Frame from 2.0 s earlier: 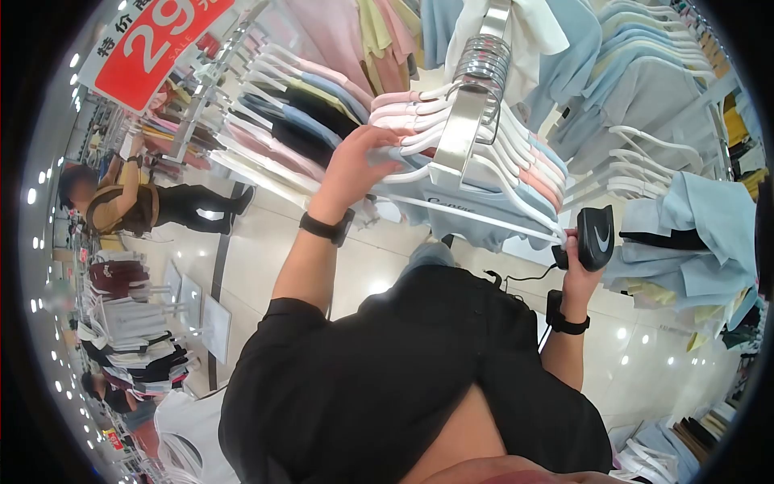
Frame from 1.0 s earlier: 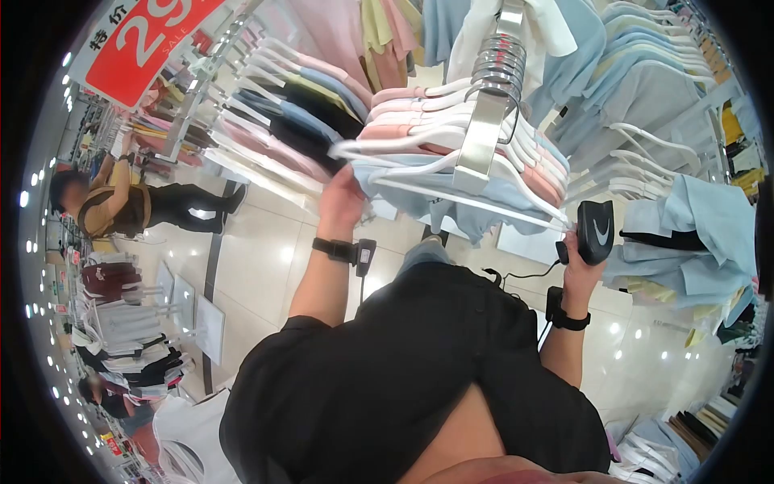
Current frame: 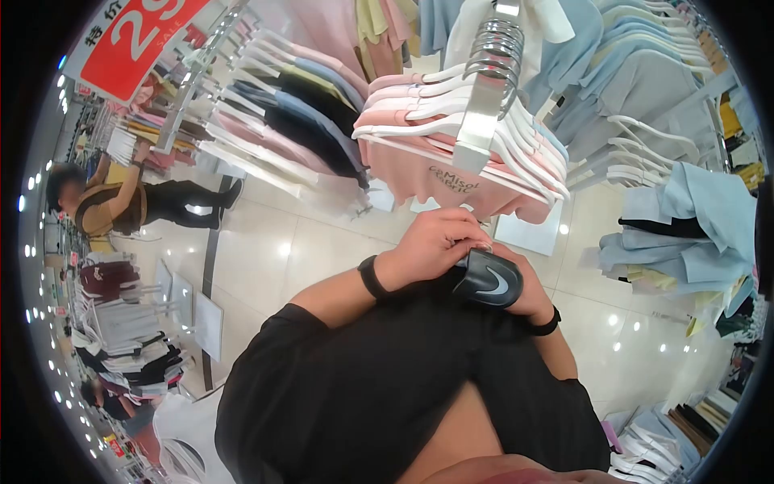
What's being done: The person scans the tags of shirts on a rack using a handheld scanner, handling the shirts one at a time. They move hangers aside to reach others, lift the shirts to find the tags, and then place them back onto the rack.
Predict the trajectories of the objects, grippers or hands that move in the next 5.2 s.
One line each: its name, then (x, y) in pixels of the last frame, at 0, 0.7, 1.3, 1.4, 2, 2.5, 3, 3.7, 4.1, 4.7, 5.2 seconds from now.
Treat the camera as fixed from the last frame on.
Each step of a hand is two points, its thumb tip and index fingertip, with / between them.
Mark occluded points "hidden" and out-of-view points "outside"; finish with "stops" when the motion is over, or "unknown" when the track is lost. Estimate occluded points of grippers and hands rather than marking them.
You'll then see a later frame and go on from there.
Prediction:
black handheld barcode scanner: (490, 280) (472, 250) (482, 243) (484, 240) (469, 227) (468, 233) (470, 238) (446, 243) (443, 251) (444, 249) (441, 259)
light blue T-shirt: (466, 258) (428, 236) (436, 228) (437, 226) (423, 227) (425, 230) (424, 232) hidden hidden (470, 224) (462, 207)
salmon pink T-shirt: (385, 119) (385, 119) (386, 124) (385, 122) (357, 132) (370, 158) (389, 170) (414, 216) (424, 194) (415, 212) (437, 204)
left hand: (479, 245)/(486, 241) (375, 134)/(372, 116) (372, 127)/(374, 117) (370, 126)/(371, 116) (341, 131)/(346, 133) (346, 142)/(357, 145) (363, 158)/(371, 160) (410, 199)/(409, 206) (421, 221)/(426, 218) (421, 232)/(431, 212) (442, 250)/(450, 239)
right hand: (479, 291)/(471, 260) (460, 271)/(464, 225) (463, 266)/(481, 216) (465, 262)/(481, 216) (448, 249)/(457, 210) (447, 252)/(454, 218) (449, 259)/(457, 220) (438, 267)/(442, 228) (432, 269)/(437, 223) (436, 265)/(441, 226) (436, 272)/(445, 231)

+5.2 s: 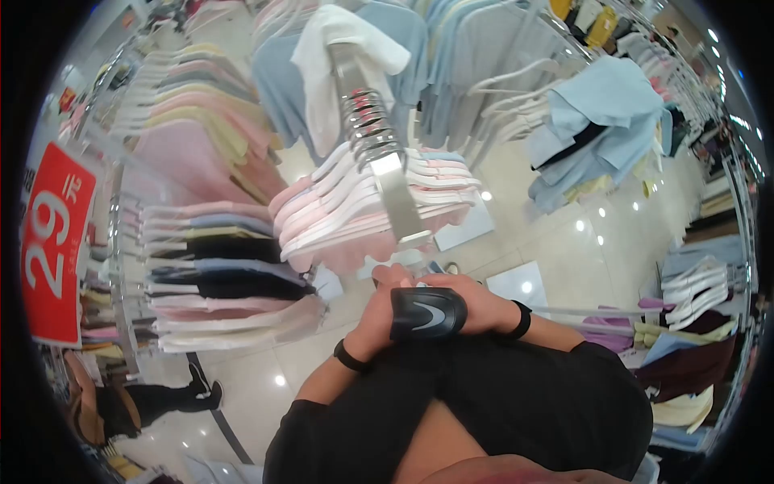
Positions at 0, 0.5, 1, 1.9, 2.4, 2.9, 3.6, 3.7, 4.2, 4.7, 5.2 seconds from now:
black handheld barcode scanner: (427, 313) (457, 309) (514, 258) (500, 88) (470, 12) outside (232, 49) (234, 37) (313, 37) (298, 25) (289, 37)
light blue T-shirt: (409, 260) (442, 279) (502, 217) (490, 116) (451, 78) (360, 19) (217, 119) (209, 111) (237, 83) (235, 83) (260, 121)
salmon pink T-shirt: (392, 275) (423, 268) (467, 260) (465, 131) (437, 79) (384, 8) (335, 117) (332, 117) (349, 116) stops
left hand: (420, 304)/(418, 291) (448, 280)/(446, 242) (434, 282)/(438, 258) (391, 302)/(385, 283) (360, 280)/(354, 264) (364, 296)/(358, 281) (366, 321)/(358, 307) (366, 321)/(358, 307) (370, 316)/(363, 304) (375, 320)/(368, 310) (375, 324)/(368, 313)
right hand: (431, 326)/(414, 291) (457, 314)/(442, 287) (507, 280)/(506, 238) (486, 112)/(491, 110) (455, 35)/(462, 41) outside (260, 69)/(253, 49) (262, 61)/(261, 44) (338, 55)/(326, 27) (329, 38)/(327, 20) (319, 58)/(313, 33)

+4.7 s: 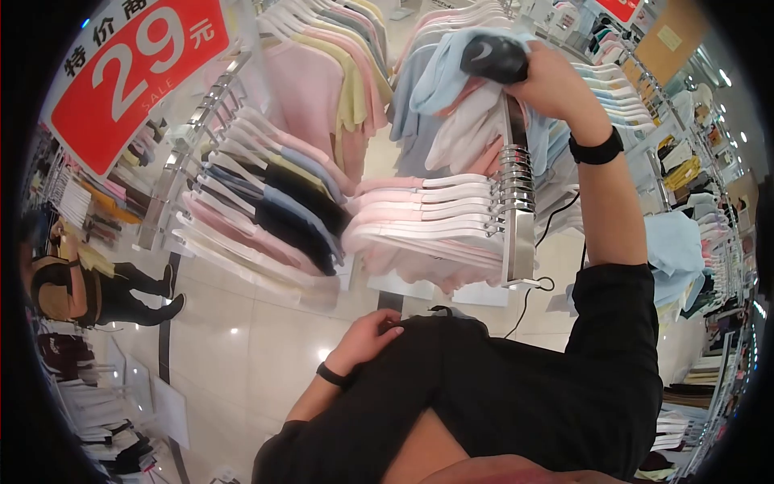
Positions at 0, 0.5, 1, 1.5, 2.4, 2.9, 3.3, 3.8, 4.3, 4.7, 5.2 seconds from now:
black handheld barcode scanner: (495, 58) (492, 66) (646, 190) (485, 325) (466, 328) (482, 350) (475, 339) (446, 312) (426, 305) (396, 321) (396, 334)
light blue T-shirt: (445, 73) (463, 121) (453, 129) stops
pale pink T-shirt: hidden hidden (426, 266) (426, 266) (426, 266) (426, 266) (405, 266) (391, 268) (363, 283) (390, 275) (405, 298)
left hand: (400, 330)/(398, 318) (398, 333)/(395, 321) (379, 291)/(378, 280) (385, 248)/(380, 226) (425, 225)/(418, 215) (404, 221)/(404, 214) (375, 219)/(373, 217) (358, 228)/(359, 228) (347, 249)/(359, 250) (371, 271)/(386, 271) (396, 288)/(403, 295)
right hand: (513, 87)/(517, 71) (507, 101)/(508, 76) (618, 212)/(622, 197) (480, 345)/(485, 335) (461, 343)/(468, 337) (475, 362)/(483, 360) (470, 352)/(477, 351) (447, 329)/(450, 310) (426, 323)/(424, 295) (405, 331)/(386, 293) (405, 340)/(389, 313)

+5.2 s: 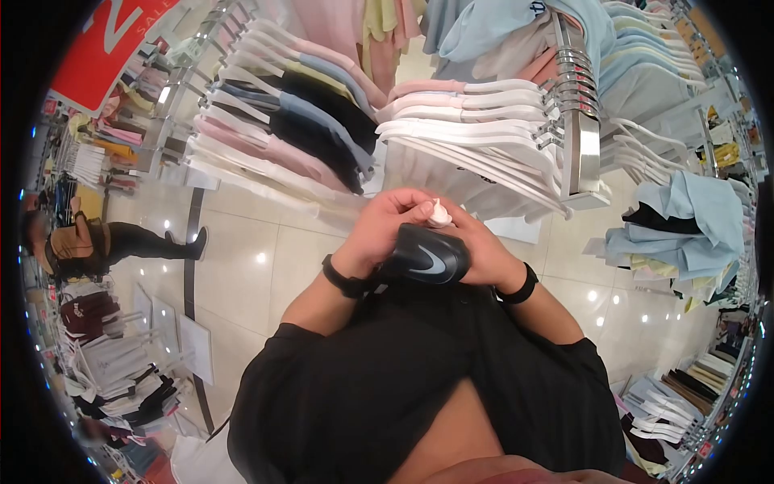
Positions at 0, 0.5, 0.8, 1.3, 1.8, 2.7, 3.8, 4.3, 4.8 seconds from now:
black handheld barcode scanner: (426, 255) (457, 238) (478, 220) (461, 229) (466, 236) (470, 236) (466, 238) (468, 237) (481, 242)
pale pink T-shirt: (438, 215) (453, 200) (445, 235) (416, 224) (421, 223) (423, 227) (420, 228) (427, 227) (445, 263)
pale pink printed T-shirt: (453, 178) (453, 178) (453, 178) (453, 178) (470, 181) (435, 183) (424, 184) (438, 188) (457, 193)
left hand: (428, 201)/(436, 210) (448, 194)/(454, 199) (435, 157)/(435, 153) (444, 119)/(444, 111) (445, 122)/(445, 114) (372, 132)/(383, 126) (379, 134)/(388, 129) (391, 173)/(397, 171) (460, 217)/(463, 213)
right hand: (435, 264)/(418, 230) (450, 242)/(452, 208) (467, 227)/(480, 198) (452, 247)/(463, 209) (458, 249)/(468, 218) (460, 246)/(470, 222) (463, 249)/(465, 222) (465, 253)/(469, 224) (473, 274)/(478, 230)

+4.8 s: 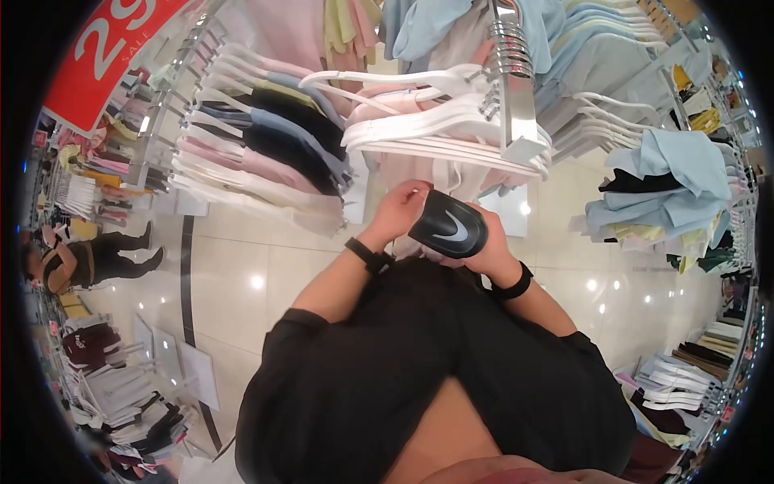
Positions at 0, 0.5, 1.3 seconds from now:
black handheld barcode scanner: (449, 225) (535, 257) (577, 284)
pale pink T-shirt: (417, 250) (497, 265) (544, 295)
pale pink printed T-shirt: (417, 179) (498, 245) (560, 296)
left hand: (430, 207)/(433, 204) (499, 222)/(497, 224) (532, 307)/(554, 267)
right hand: (445, 258)/(444, 213) (515, 270)/(525, 244) (552, 298)/(565, 268)

